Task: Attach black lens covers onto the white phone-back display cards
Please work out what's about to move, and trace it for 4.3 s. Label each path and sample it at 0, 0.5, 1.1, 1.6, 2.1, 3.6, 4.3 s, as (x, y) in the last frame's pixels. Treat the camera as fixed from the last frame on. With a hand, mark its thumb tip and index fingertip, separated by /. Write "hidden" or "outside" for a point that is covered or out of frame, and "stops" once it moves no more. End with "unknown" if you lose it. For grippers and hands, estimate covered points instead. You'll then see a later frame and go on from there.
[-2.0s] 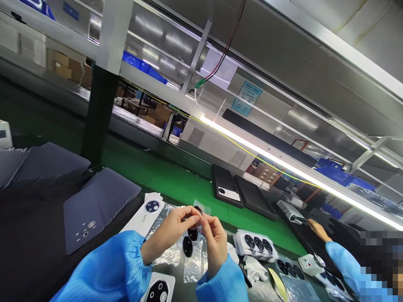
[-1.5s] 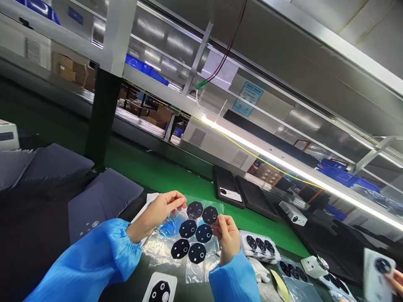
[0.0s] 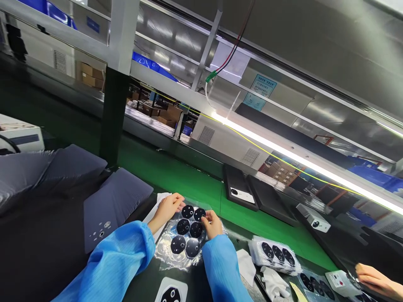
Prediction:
clear plastic sheet of black lens covers: (190, 229) (183, 230) (181, 230) (181, 231) (182, 231) (186, 233) (186, 233)
left hand: (186, 199)/(185, 199) (189, 201)/(189, 200) (191, 202)/(191, 200) (189, 204)/(189, 203) (189, 207)/(187, 204) (193, 213)/(193, 207) (192, 217)/(194, 211)
right hand: (201, 216)/(202, 215) (184, 205)/(184, 206) (185, 202)/(185, 206) (185, 202)/(183, 206) (184, 204)/(184, 207) (193, 227)/(190, 228) (196, 211)/(196, 211)

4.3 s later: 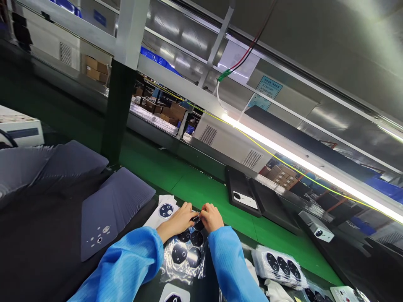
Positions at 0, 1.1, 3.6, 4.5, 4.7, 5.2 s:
clear protective film: (188, 239) (189, 242) hidden (239, 247) hidden hidden
white phone-back display card: (174, 295) (174, 295) (174, 295) (174, 295) (174, 295) outside
left hand: (195, 223)/(196, 216) (196, 226)/(199, 219) (187, 249)/(194, 255) (207, 284)/(209, 278) (205, 280)/(210, 276) outside
right hand: (198, 216)/(199, 216) (205, 229)/(201, 227) unknown

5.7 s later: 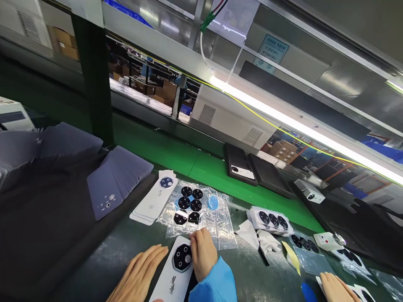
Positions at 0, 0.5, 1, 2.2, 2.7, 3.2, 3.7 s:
white phone-back display card: (173, 279) (187, 265) (196, 247) stops
left hand: (157, 293)/(165, 253) (195, 259)/(195, 225) (200, 243)/(199, 225) (199, 243)/(200, 225) (199, 243)/(200, 225) (198, 244)/(198, 223) (200, 240)/(199, 225)
right hand: (192, 238)/(187, 242) (203, 224)/(202, 233) (208, 218)/(205, 228) (206, 217)/(203, 227) stops

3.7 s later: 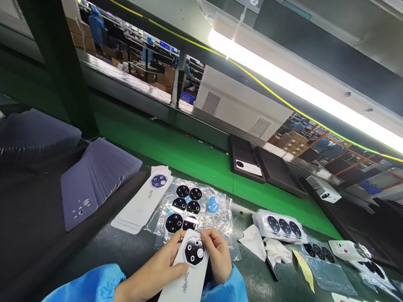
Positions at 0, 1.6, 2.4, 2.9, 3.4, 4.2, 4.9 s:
white phone-back display card: (185, 276) hidden outside outside (170, 269) (184, 252) (184, 252)
black lens cover: (174, 222) (175, 223) (176, 221) (174, 224) (212, 229) stops
right hand: (202, 231)/(197, 239) (170, 236)/(175, 216) (175, 230)/(172, 212) (176, 233)/(170, 213) (211, 237)/(210, 221) (215, 237)/(215, 220) (216, 236)/(215, 221)

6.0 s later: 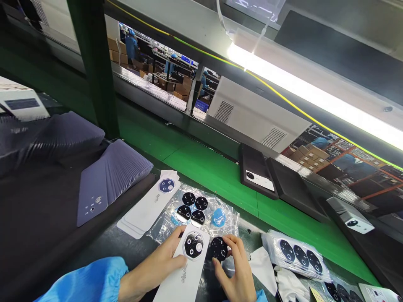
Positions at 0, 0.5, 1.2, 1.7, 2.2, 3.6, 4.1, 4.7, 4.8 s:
white phone-back display card: (183, 270) (183, 270) (182, 273) (182, 275) (182, 274) hidden (178, 280) (175, 281) (174, 282)
black lens cover: (219, 249) (218, 249) (217, 250) (207, 248) (196, 251) (195, 253) (193, 255) stops
left hand: (188, 261)/(196, 232) (185, 263)/(196, 231) (186, 265)/(196, 229) (187, 268)/(195, 228) (183, 270)/(197, 233) unknown
right hand: (220, 256)/(219, 238) (220, 255)/(220, 238) (219, 258)/(219, 238) (209, 258)/(209, 238) (200, 263)/(197, 240) (197, 264)/(196, 242) (192, 266)/(194, 246) (183, 270)/(195, 246) (182, 272)/(194, 248)

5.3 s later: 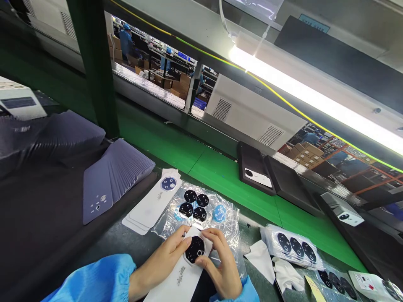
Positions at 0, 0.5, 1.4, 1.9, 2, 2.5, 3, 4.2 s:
white phone-back display card: (179, 273) (180, 271) (179, 274) (179, 273) (180, 271) (187, 281) (179, 284) (185, 288)
black lens cover: (195, 249) (195, 247) (195, 248) (193, 248) (194, 248) (195, 259) (187, 264) (193, 263)
left hand: (195, 236)/(197, 231) (195, 232)/(194, 238) (203, 254)/(197, 238) (198, 256)/(197, 232) (196, 256)/(196, 228) (200, 240)/(196, 248) (200, 243)/(185, 247) (199, 245)/(195, 242)
right hand: (197, 255)/(199, 236) (211, 239)/(202, 236) (212, 240)/(204, 240) (202, 248)/(197, 242) (199, 252)/(193, 244) (205, 245)/(195, 254) (201, 247)/(191, 264) (204, 245)/(202, 260)

